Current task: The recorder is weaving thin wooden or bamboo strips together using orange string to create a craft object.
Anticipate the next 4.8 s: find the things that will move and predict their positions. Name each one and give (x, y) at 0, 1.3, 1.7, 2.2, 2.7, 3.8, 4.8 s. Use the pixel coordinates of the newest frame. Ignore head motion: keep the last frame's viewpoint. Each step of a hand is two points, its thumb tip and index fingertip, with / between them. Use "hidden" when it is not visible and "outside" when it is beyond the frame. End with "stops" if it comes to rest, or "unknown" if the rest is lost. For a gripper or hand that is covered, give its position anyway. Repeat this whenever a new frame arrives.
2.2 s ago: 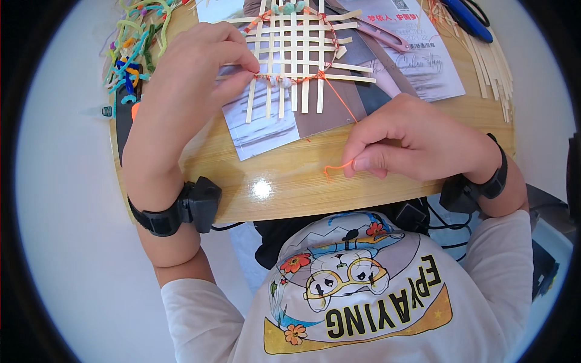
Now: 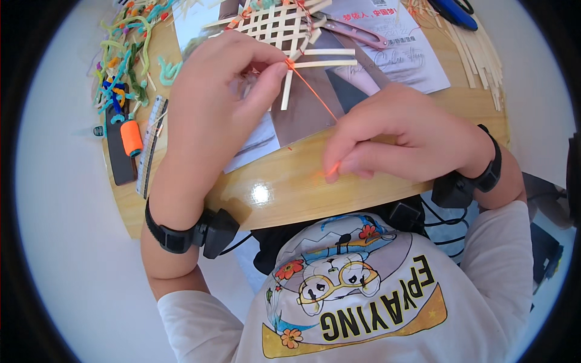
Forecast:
woven bamboo strip lattice: (271, 29) (265, 12) (262, 13) (277, 41) (276, 45) (263, 45) outside
orange string: (325, 107) (316, 93) (322, 85) (350, 93) (337, 129) (340, 103) (321, 76)
left hand: (279, 73)/(276, 65) (256, 65)/(256, 54) (254, 65)/(254, 54) (263, 82)/(263, 73) (265, 88)/(269, 77) (263, 80)/(259, 71) (237, 48)/(234, 41)
right hand: (345, 165)/(339, 170) (351, 111)/(341, 105) (363, 96)/(354, 89) (384, 99)/(367, 88) (342, 198)/(338, 192) (365, 139)/(355, 136) (374, 105)/(362, 98)

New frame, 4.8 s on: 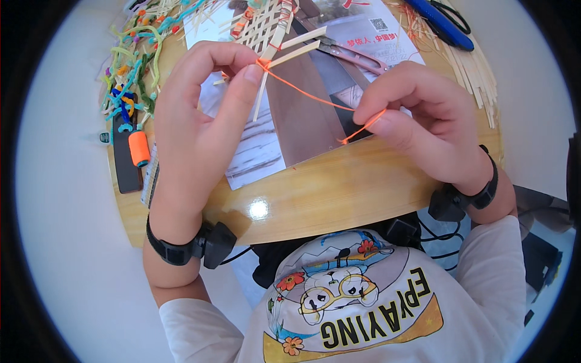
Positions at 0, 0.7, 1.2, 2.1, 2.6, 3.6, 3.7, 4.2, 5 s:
woven bamboo strip lattice: (266, 25) (260, 34) (263, 31) (301, 48) (294, 50) (287, 30) (289, 36) (310, 32) (288, 35)
orange string: (329, 103) (365, 86) (325, 54) (347, 45) (309, 5) (357, 164) (334, 198) (337, 174) (304, 65)
left hand: (252, 71)/(248, 64) (259, 83)/(256, 77) (203, 69)/(221, 42) (243, 73)/(268, 69) (236, 64)/(263, 59) (241, 93)/(248, 75) (239, 108)/(243, 85) (254, 115)/(255, 86) (248, 74)/(251, 57)
right hand: (375, 131)/(364, 125) (453, 93)/(445, 84) (426, 49)/(407, 47) (462, 21)/outside (348, 9)/outside (406, 332)/(349, 336) outside (426, 341)/(392, 346) (336, 64)/(333, 49)

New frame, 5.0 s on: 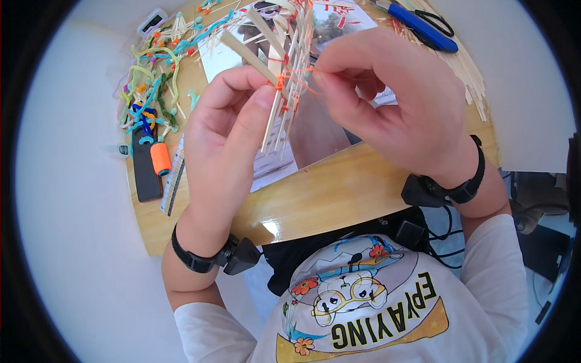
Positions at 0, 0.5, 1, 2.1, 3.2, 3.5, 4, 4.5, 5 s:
woven bamboo strip lattice: (295, 59) (295, 61) (299, 64) (300, 63) (271, 55) (270, 56) (272, 60) (274, 71) (269, 99)
orange string: (309, 82) (311, 85) hidden (303, 83) (309, 104) (299, 88) (301, 107) (274, 86) (263, 92)
left hand: (267, 89)/(267, 77) (270, 94)/(272, 79) (273, 97)/(275, 80) (285, 101)/(282, 82) (283, 117)/(291, 98) (282, 101)/(278, 81) (286, 106)/(290, 89) (255, 85)/(250, 77) (208, 70)/(220, 63)

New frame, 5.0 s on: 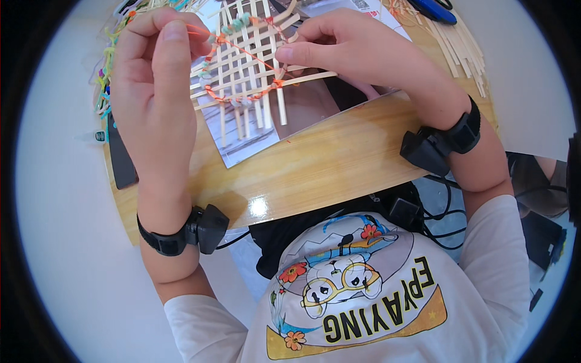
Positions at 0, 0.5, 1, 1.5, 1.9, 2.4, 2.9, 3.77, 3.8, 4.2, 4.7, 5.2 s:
woven bamboo strip lattice: (245, 59) (256, 72) (255, 59) (248, 58) (242, 34) outside outside (267, 34) (267, 34) (258, 11) (267, 8) (277, 14)
orange string: (236, 47) (264, 47) (299, 47) (323, 37) (321, 27) outside outside (278, 17) (279, 18) (270, 1) (292, 20) (288, 42)
left hand: (171, 27)/(187, 21) (227, 48)/(228, 38) (268, 92)/(260, 83) (270, 94)/(263, 89) (255, 69)/(247, 65) (236, 40)/(227, 39) (184, 25)/(189, 24) (193, 22)/(228, 27) (194, 21)/(228, 26) (210, 25)/(204, 17) (245, 55)/(221, 32) (262, 58)/(243, 30)
right hand: (295, 54)/(311, 64) (278, 54)/(264, 67) outside/(285, 4) outside outside unknown

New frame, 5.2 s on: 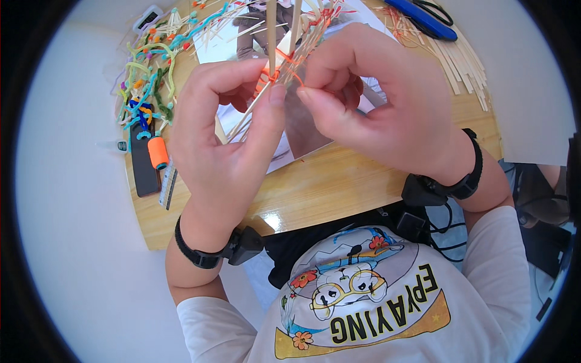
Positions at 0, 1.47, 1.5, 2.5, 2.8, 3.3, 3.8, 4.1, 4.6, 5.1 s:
woven bamboo strip lattice: (289, 59) (251, 41) (256, 40) (258, 62) (258, 60) (258, 74) (267, 97) (267, 97) (267, 97) (276, 86)
orange string: (299, 80) (296, 69) (298, 68) (295, 89) (293, 94) (262, 96) (251, 96) (268, 101) (298, 63) (295, 79)
left hand: (277, 92)/(261, 69) (262, 99)/(282, 75) (264, 105)/(282, 74) (269, 99)/(279, 85) (270, 97)/(276, 89) (203, 75)/(220, 65) (183, 80)/(201, 63) (224, 86)/(237, 70) (292, 114)/(279, 99) (296, 110)/(289, 104)
right hand: (314, 98)/(319, 89) (305, 48)/(298, 63) (306, 48)/(300, 63) (303, 75)/(306, 86) (299, 80)/(304, 91) (297, 70)/(297, 80) (315, 66)/(322, 68) (293, 94)/(273, 100) (304, 55)/(297, 62) (308, 64)/(299, 72)

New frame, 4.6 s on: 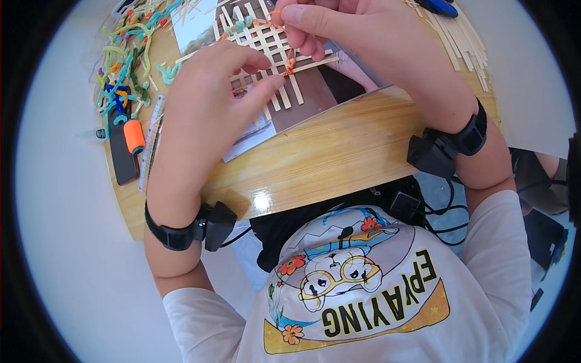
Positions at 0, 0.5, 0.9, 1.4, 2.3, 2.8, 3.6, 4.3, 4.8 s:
woven bamboo strip lattice: (256, 53) (250, 46) (253, 47) (243, 14) (229, 3) (253, 23) (252, 33) (225, 7) (239, 15)
orange string: (280, 23) (275, 35) (297, 37) outside outside outside (271, 26) (246, 41) (261, 54)
left hand: (275, 82)/(260, 66) (280, 79)/(272, 72) (282, 80)/(273, 73) (251, 45)/(242, 45) (221, 33)/(219, 34) (179, 27)/(217, 7) (169, 14)/(205, 15) (183, 24)/(175, 17) (221, 40)/(201, 27)
right hand: (287, 13)/(279, 22) (290, 18)/(280, 28) outside outside outside outside (297, 42)/(291, 40) (286, 59)/(281, 67) (286, 59)/(286, 62)

